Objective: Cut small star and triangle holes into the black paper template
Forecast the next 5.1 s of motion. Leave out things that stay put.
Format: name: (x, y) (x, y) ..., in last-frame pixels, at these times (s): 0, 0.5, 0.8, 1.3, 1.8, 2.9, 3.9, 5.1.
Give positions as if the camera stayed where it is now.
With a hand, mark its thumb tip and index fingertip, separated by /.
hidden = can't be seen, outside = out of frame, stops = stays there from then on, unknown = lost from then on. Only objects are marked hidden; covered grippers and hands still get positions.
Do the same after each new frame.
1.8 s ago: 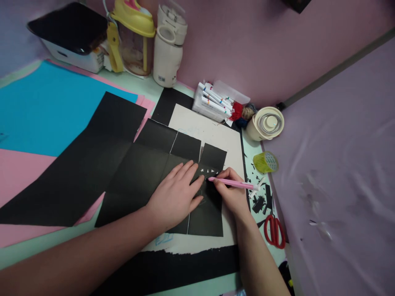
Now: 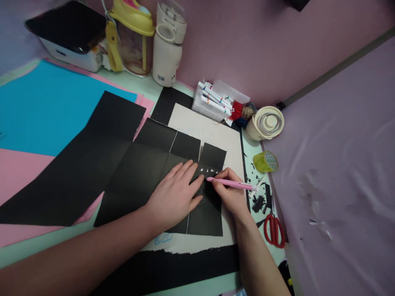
pink pen-style craft knife: (232, 183) (232, 184) (232, 184) (233, 184) (228, 185) (237, 179) (249, 180) (241, 179)
right hand: (213, 179)/(218, 183) (214, 179)/(219, 183) (213, 179)/(218, 183) (214, 177)/(219, 180) (215, 175)/(212, 167) (228, 166)/(225, 157) (230, 170)/(228, 167) (223, 177)/(224, 179)

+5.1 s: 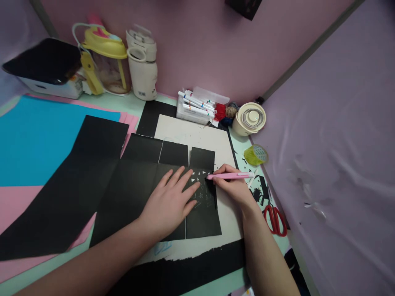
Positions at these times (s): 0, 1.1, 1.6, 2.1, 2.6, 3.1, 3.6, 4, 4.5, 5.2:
left hand: (196, 199)/(199, 184) (197, 210)/(196, 188) stops

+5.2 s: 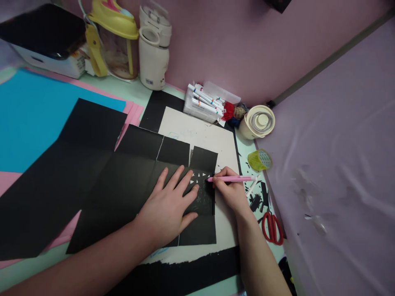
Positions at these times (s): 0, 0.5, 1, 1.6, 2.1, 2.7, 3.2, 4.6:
right hand: (214, 178)/(217, 182) (214, 179)/(215, 183) (213, 180)/(214, 183) (215, 178)/(217, 182) (214, 177)/(216, 182) (212, 179)/(214, 183) (215, 177)/(217, 181) (213, 175)/(214, 174)

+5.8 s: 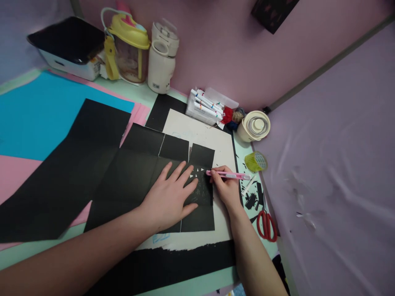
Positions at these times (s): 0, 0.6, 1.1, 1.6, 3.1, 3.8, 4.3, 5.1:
pink pen-style craft knife: (229, 175) (227, 184) (226, 186) (228, 186) stops

